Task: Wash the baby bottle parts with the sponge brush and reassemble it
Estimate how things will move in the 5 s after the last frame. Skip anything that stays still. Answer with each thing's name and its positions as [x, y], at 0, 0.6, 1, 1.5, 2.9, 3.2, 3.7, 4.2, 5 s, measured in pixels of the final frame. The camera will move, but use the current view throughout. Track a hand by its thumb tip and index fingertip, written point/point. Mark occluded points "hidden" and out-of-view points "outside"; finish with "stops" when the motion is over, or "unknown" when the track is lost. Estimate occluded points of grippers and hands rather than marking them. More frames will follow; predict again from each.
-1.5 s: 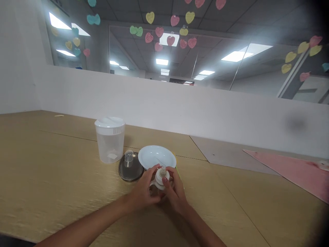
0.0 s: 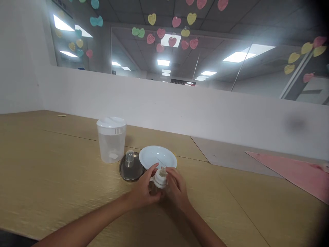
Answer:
left hand: [160, 193]/[159, 164] [161, 191]/[158, 170] [160, 193]/[160, 170] [162, 194]/[163, 171] [163, 199]/[164, 174] [162, 199]/[164, 174] [162, 198]/[163, 174] [161, 197]/[162, 173] [158, 194]/[158, 163]
right hand: [168, 173]/[162, 170] [163, 187]/[156, 180] [168, 169]/[162, 161] [166, 169]/[168, 159] [167, 171]/[163, 170] [166, 172]/[164, 170] [172, 166]/[172, 167] [174, 164]/[171, 169] [156, 176]/[164, 166]

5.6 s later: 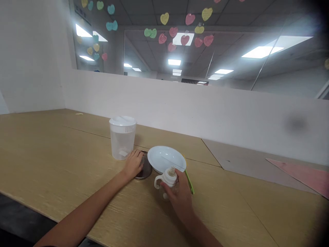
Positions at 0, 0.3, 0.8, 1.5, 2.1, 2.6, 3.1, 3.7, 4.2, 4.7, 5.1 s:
clear dome bottle cap: [139, 146] [139, 141] [174, 169] [174, 172] [174, 172] [172, 170] stops
left hand: [142, 162]/[145, 156] [141, 148]/[138, 145] [164, 180]/[172, 176] [166, 192]/[167, 167] [166, 189]/[168, 167] [165, 189]/[167, 167] [166, 188]/[166, 166] [164, 186]/[166, 166] [165, 187]/[167, 167] [165, 187]/[168, 169] [164, 187]/[167, 166]
right hand: [164, 181]/[172, 169] [169, 181]/[174, 168] [170, 179]/[178, 164] [172, 175]/[176, 170] [171, 176]/[177, 165] [168, 177]/[175, 166] [166, 177]/[170, 166] [168, 162]/[165, 156] [171, 164]/[165, 159] [170, 168]/[170, 158] [166, 172]/[170, 161]

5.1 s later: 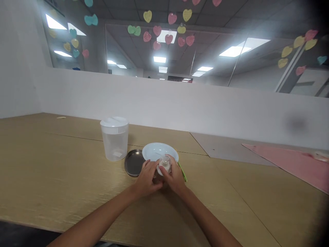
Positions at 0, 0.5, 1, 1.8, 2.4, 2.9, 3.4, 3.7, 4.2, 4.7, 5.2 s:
white screw collar ring: [163, 168] [163, 169] [162, 173] [160, 169] [163, 167] [164, 167] [165, 169] [163, 167] [165, 169] [167, 164] [178, 155]
clear silicone nipple: hidden hidden [163, 171] [160, 165] [163, 163] [165, 163] [166, 165] [162, 163] [166, 163] [169, 161] [184, 151]
clear dome bottle cap: [164, 164] [165, 164] [175, 170] [175, 160] hidden hidden hidden hidden hidden hidden hidden
left hand: [160, 180]/[162, 160] [161, 181]/[162, 159] [163, 183]/[161, 158] [162, 180]/[158, 155] [163, 180]/[160, 157] [164, 180]/[159, 157] [168, 185]/[166, 166] [167, 183]/[163, 165] [167, 185]/[164, 168] [167, 185]/[164, 167] [168, 185]/[165, 165]
right hand: [162, 166]/[164, 155] [164, 163]/[164, 157] [167, 174]/[176, 160] [173, 158]/[175, 150] [171, 156]/[168, 156] [163, 164]/[164, 162] [163, 172]/[161, 164] [169, 163]/[167, 154] [160, 174]/[158, 163] [165, 169]/[162, 158] [178, 159]/[177, 149]

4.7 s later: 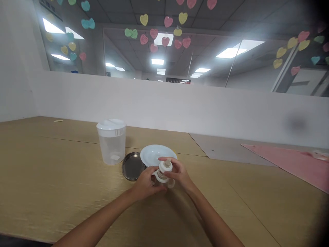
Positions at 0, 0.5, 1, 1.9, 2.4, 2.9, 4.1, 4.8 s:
white screw collar ring: [166, 167] [176, 157] [178, 156] [175, 158] [169, 163] [172, 160] [156, 175] [147, 158]
clear silicone nipple: [168, 163] [182, 153] [185, 156] [181, 157] hidden hidden hidden [173, 157]
left hand: [166, 188]/[163, 169] [166, 189]/[163, 168] [166, 189]/[163, 167] [167, 188]/[163, 168] [167, 189]/[164, 167] [167, 189]/[161, 164] [161, 182]/[159, 164] [150, 162]/[146, 150]
right hand: [163, 172]/[160, 160] [176, 161]/[175, 151] [181, 155]/[180, 148] [178, 155]/[176, 152] [171, 158]/[168, 157] [172, 157]/[172, 154] [164, 173]/[158, 166] [174, 156]/[174, 154]

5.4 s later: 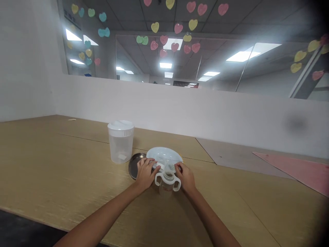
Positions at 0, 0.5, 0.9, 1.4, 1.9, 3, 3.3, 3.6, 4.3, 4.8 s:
translucent pitcher with white lid: [121, 141] [121, 141] [121, 140] [130, 139] [143, 146] [123, 139] [121, 140] stops
yellow sponge brush with green handle: [185, 176] [185, 176] [185, 176] [185, 176] [185, 176] [185, 176] [185, 176] [185, 176] [188, 158] [185, 158]
left hand: [159, 166]/[158, 162] [129, 148]/[105, 143] [129, 151]/[109, 142] [131, 151]/[119, 140] [138, 155]/[123, 143] [131, 152]/[111, 143] [131, 150]/[110, 144] [128, 148]/[112, 140] [160, 159]/[159, 163] [165, 170]/[160, 168]
right hand: [176, 164]/[174, 168] [177, 164]/[174, 167] [177, 164]/[174, 167] [177, 164]/[174, 165] [178, 165]/[175, 162] [179, 163]/[178, 159] [188, 163]/[186, 158] [192, 168]/[193, 162] [189, 167]/[186, 168] [188, 167]/[185, 168]

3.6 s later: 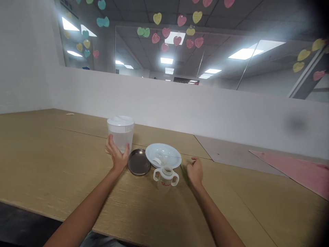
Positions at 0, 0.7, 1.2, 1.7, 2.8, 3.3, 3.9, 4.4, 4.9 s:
thin straw with white weight: hidden hidden hidden hidden [162, 151] [165, 148] [147, 154] [133, 158] [134, 157]
yellow sponge brush with green handle: [184, 172] [185, 156] [184, 157] [184, 156] [182, 147] [179, 148] [173, 151] stops
left hand: [128, 144]/[112, 136] [159, 155]/[158, 159] [163, 166]/[158, 164] [164, 156]/[166, 151] [167, 145]/[166, 146] [165, 144]/[164, 144] [159, 142]/[157, 143] [139, 152]/[139, 152] [157, 155]/[159, 147]
right hand: [190, 164]/[191, 159] [187, 163]/[184, 164] [186, 163]/[183, 164] [187, 163]/[182, 164] [188, 159]/[185, 153] [183, 157]/[182, 154] [179, 160]/[178, 156] stops

